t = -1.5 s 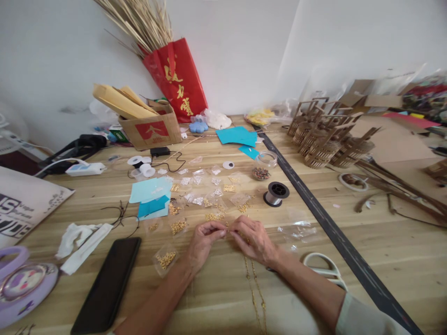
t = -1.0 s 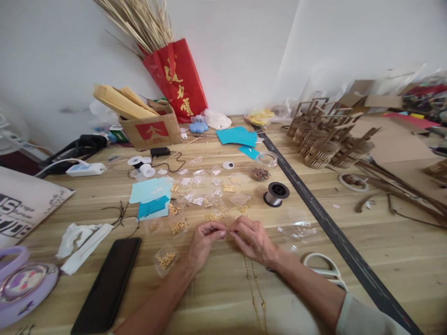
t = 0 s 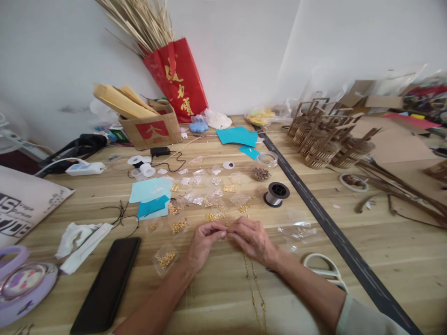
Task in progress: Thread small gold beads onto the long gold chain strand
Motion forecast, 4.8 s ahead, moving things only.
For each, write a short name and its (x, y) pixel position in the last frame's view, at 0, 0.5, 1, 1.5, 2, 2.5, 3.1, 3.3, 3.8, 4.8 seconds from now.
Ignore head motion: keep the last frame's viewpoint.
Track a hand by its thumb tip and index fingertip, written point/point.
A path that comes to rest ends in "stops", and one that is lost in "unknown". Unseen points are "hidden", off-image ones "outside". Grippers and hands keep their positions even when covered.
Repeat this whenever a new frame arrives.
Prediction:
left hand: (228, 234)/(226, 232) (228, 234)/(226, 231) (229, 235)/(225, 233) (228, 234)/(226, 235) (228, 234)/(225, 236) (229, 232)/(226, 238) (225, 229)/(224, 236) (225, 228)/(224, 235) (233, 228)/(233, 231) (230, 231)/(237, 233)
right hand: (232, 235)/(227, 235) (230, 239)/(228, 238) (229, 240)/(230, 239) (229, 241)/(230, 240) (230, 238)/(226, 238) (231, 237)/(228, 237) (245, 222)/(246, 235) (245, 215)/(245, 223) (234, 230)/(235, 230) (238, 227)/(241, 231)

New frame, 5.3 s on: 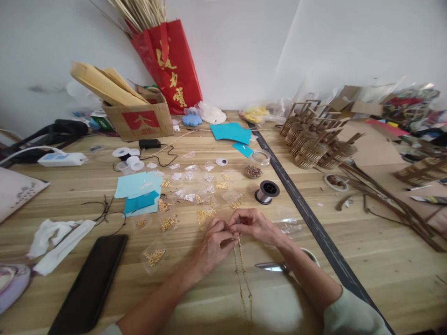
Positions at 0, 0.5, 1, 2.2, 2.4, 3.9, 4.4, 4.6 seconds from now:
long gold beaded chain strand: (240, 271) (240, 270) (240, 270) (240, 252) stops
left hand: (238, 241)/(239, 241) (235, 238)/(235, 242) (232, 230)/(233, 237) (235, 210)/(235, 215) (235, 209)/(234, 214) (231, 210)/(231, 216) (229, 209)/(228, 213) (230, 209)/(227, 212)
right hand: (231, 229)/(232, 230) (233, 223)/(234, 225) (233, 221)/(234, 224) (246, 211)/(250, 217) stops

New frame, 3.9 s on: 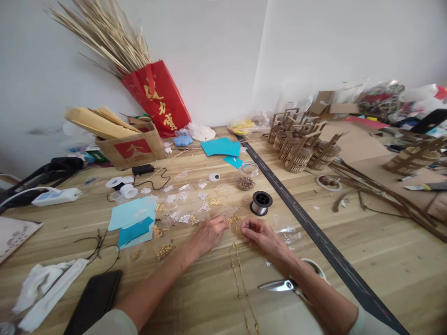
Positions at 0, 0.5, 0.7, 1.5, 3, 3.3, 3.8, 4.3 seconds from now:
left hand: (227, 228)/(228, 233) (224, 226)/(225, 231) (225, 227)/(223, 230) (226, 228)/(225, 233) (226, 228)/(224, 237) (226, 228)/(224, 237) (225, 230)/(223, 237) (213, 268)/(210, 276)

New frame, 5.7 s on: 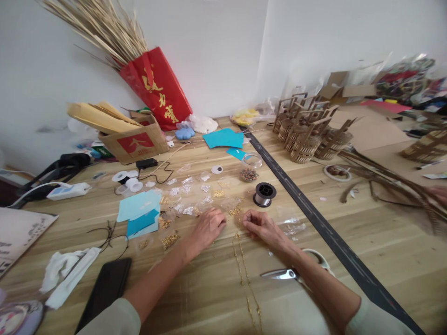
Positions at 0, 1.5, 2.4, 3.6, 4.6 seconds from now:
long gold beaded chain strand: (242, 268) (243, 269) (243, 285) (247, 310) (239, 290)
left hand: (226, 221)/(225, 228) (230, 218)/(229, 223) (214, 257)/(213, 263) (215, 250)/(219, 253) (211, 242)/(211, 246)
right hand: (242, 223)/(245, 226) (242, 224)/(245, 226) (233, 242)/(234, 246) (224, 248)/(225, 253) (221, 247)/(222, 252)

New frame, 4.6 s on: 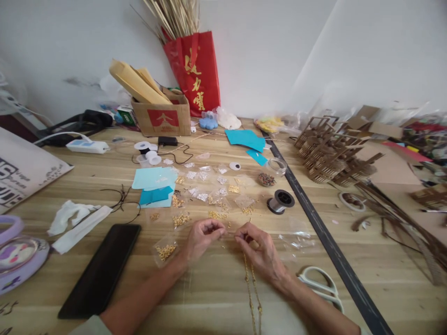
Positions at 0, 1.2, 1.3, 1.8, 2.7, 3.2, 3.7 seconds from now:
long gold beaded chain strand: (251, 282) (257, 292) stops

